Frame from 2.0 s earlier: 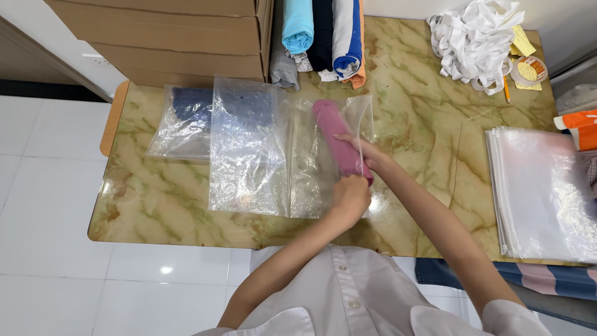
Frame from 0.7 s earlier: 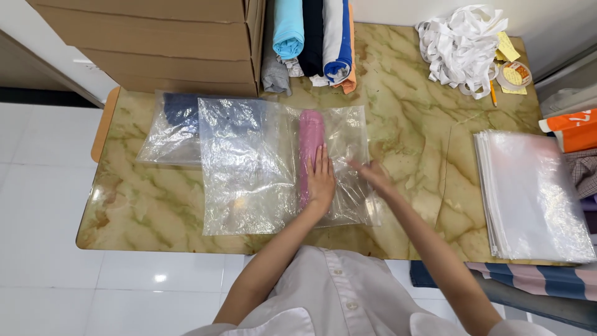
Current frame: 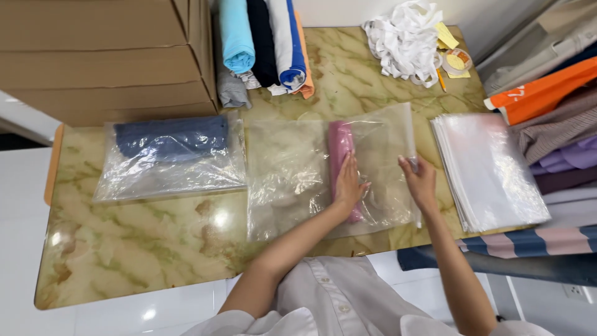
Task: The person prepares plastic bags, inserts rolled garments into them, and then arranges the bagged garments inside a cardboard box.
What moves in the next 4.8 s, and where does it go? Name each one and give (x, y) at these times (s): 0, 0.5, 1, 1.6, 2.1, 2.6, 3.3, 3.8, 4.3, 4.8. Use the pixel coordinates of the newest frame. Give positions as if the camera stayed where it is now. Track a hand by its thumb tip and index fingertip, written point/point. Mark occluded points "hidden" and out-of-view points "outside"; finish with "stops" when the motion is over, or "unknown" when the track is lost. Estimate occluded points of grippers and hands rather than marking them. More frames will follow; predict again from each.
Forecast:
pink rolled garment: (343, 170) (337, 164) (308, 166) (294, 157) (290, 157) (282, 157) (281, 161) (271, 155) (267, 162) (262, 164)
left hand: (371, 184)/(354, 161) (361, 180)/(357, 163) (352, 172)/(337, 153) (334, 163)/(327, 144) (336, 154)/(328, 139) (327, 153)/(312, 137) (327, 161)/(312, 145) (320, 140)/(306, 124) (311, 173)/(297, 154) (326, 177)/(323, 169)
right hand: (398, 157)/(401, 163) (401, 160)/(399, 167) (394, 169)/(393, 173) (397, 171)/(395, 178) (399, 171)/(397, 179) (400, 169)/(399, 176) (400, 154)/(402, 162) (403, 155)/(400, 163) (403, 154)/(400, 161) (404, 196)/(403, 205)

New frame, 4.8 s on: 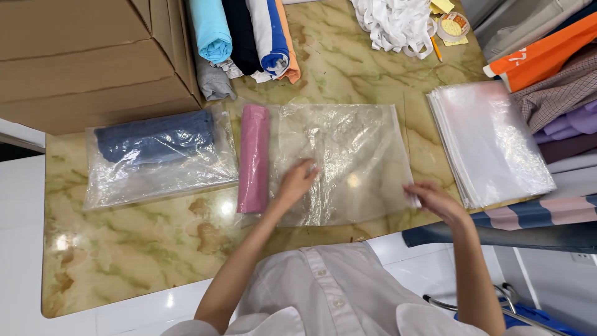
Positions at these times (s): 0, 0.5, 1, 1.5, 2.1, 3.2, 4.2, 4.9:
pink rolled garment: (254, 159) (254, 159) (254, 159) (254, 159) (250, 160) (286, 127) (308, 141) (301, 142)
clear plastic zip bag: (326, 164) (307, 161) (309, 166) (317, 169) (321, 171) (335, 168) (321, 135) (308, 169)
left hand: (321, 171)/(318, 162) (343, 171)/(345, 183) (349, 181)/(351, 194) (355, 213)/(354, 225) (271, 186)/(277, 190) (254, 165)/(258, 169) (232, 100)/(232, 100) (255, 194)/(249, 193)
right hand: (403, 184)/(403, 193) (344, 163)/(341, 165) (354, 177)/(352, 190) (403, 115)/(400, 119) (362, 113)/(365, 108) (377, 121)/(388, 123) (417, 80)/(415, 87) (374, 178)/(373, 180)

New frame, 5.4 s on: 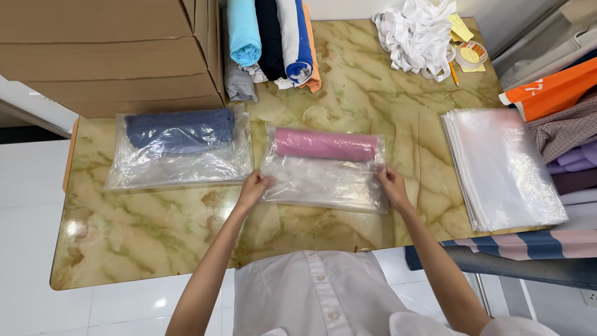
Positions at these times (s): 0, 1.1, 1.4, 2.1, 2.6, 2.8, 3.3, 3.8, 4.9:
pink rolled garment: (326, 146) (329, 146) (329, 146) (337, 153) (270, 159) (209, 159) (187, 169) (190, 171) (134, 203)
clear plastic zip bag: (326, 169) (325, 170) (326, 169) (333, 174) (276, 180) (219, 182) (191, 185) (197, 187) (132, 193)
left hand: (270, 179)/(269, 181) (313, 189)/(304, 163) (306, 187)/(297, 163) (306, 142)/(290, 140) (212, 153)/(193, 146) (149, 152)/(131, 144) (133, 168)/(105, 170) (199, 148)/(200, 153) outside
right hand: (372, 170)/(372, 170) (341, 189)/(346, 167) (367, 189)/(377, 173) (370, 147)/(379, 151) (313, 129)/(313, 134) (250, 132)/(257, 133) (233, 170)/(251, 148) (227, 165)/(221, 150) outside

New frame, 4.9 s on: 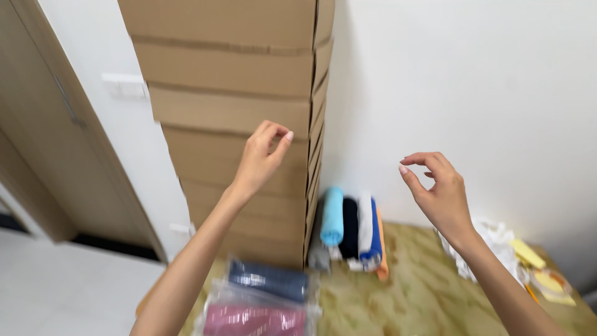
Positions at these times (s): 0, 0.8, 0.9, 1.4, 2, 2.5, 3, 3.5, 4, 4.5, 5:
brown cardboard box with hinged lid: hidden outside outside outside outside outside outside (565, 156) (448, 317) outside outside
left hand: (290, 139)/(290, 139) (308, 66)/(257, 29) (312, 64)/(260, 19) (287, 40)/outside outside outside (417, 58)/(439, 62) (395, 123)/(417, 105) (383, 259)/(370, 252) (353, 321)/(344, 321) (346, 315)/(340, 319)
right hand: (401, 172)/(402, 167) (422, 138)/(423, 129) (424, 138)/(425, 128) (430, 115)/(431, 104) (429, 94)/(430, 84) (453, 90)/(445, 93) (585, 75)/(531, 63) outside outside outside outside

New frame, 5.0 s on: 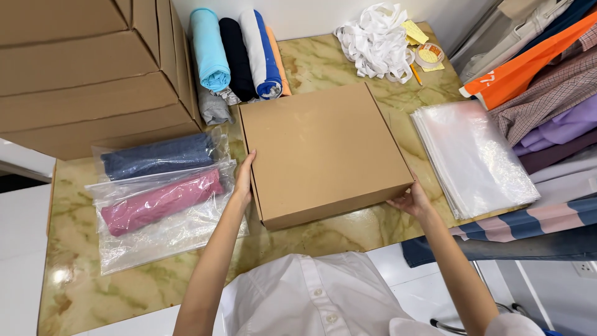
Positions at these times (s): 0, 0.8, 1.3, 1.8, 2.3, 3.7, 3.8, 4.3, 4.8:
pink rolled garment: (162, 202) (162, 202) (162, 202) (162, 202) (162, 202) (170, 202) (169, 204) (161, 228) (288, 183)
clear plastic zip bag: (168, 216) (168, 216) (168, 216) (168, 216) (168, 216) (177, 219) (177, 219) (172, 244) (309, 199)
left hand: (259, 146)/(257, 152) (249, 144)/(254, 157) (246, 144)/(243, 137) (215, 60)/(212, 82) (223, 101)/(227, 103) (197, 216)/(190, 182) (194, 217)/(189, 185) (189, 226)/(182, 195) (313, 175)/(310, 157)
right hand: (410, 166)/(399, 179) (424, 171)/(427, 193) (472, 108)/(454, 117) (417, 101)/(408, 98) (395, 91)/(389, 88) (277, 182)/(275, 169) (278, 182)/(276, 170) (287, 183)/(281, 174) (395, 137)/(363, 138)

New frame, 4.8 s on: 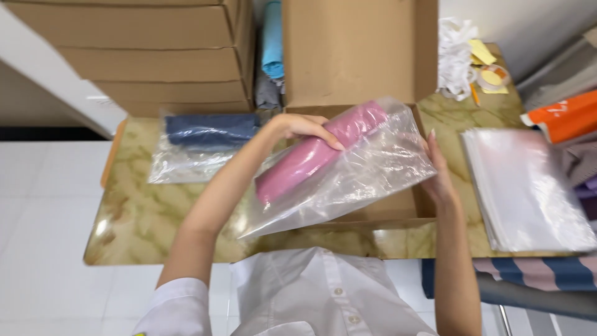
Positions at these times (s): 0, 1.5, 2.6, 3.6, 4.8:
pink rolled garment: (321, 151) (355, 141) (351, 136) (347, 130) (346, 130)
clear plastic zip bag: (338, 170) (349, 145) (350, 145) (345, 145) (344, 148)
left hand: (345, 153)/(344, 142) (324, 148)/(314, 162) (310, 146)/(305, 153) (305, 156)/(301, 137) (328, 163)/(315, 151)
right hand: (433, 134)/(400, 134) (384, 132)/(386, 139) (404, 139)/(403, 144) (397, 142)/(401, 140) (376, 165)/(390, 151)

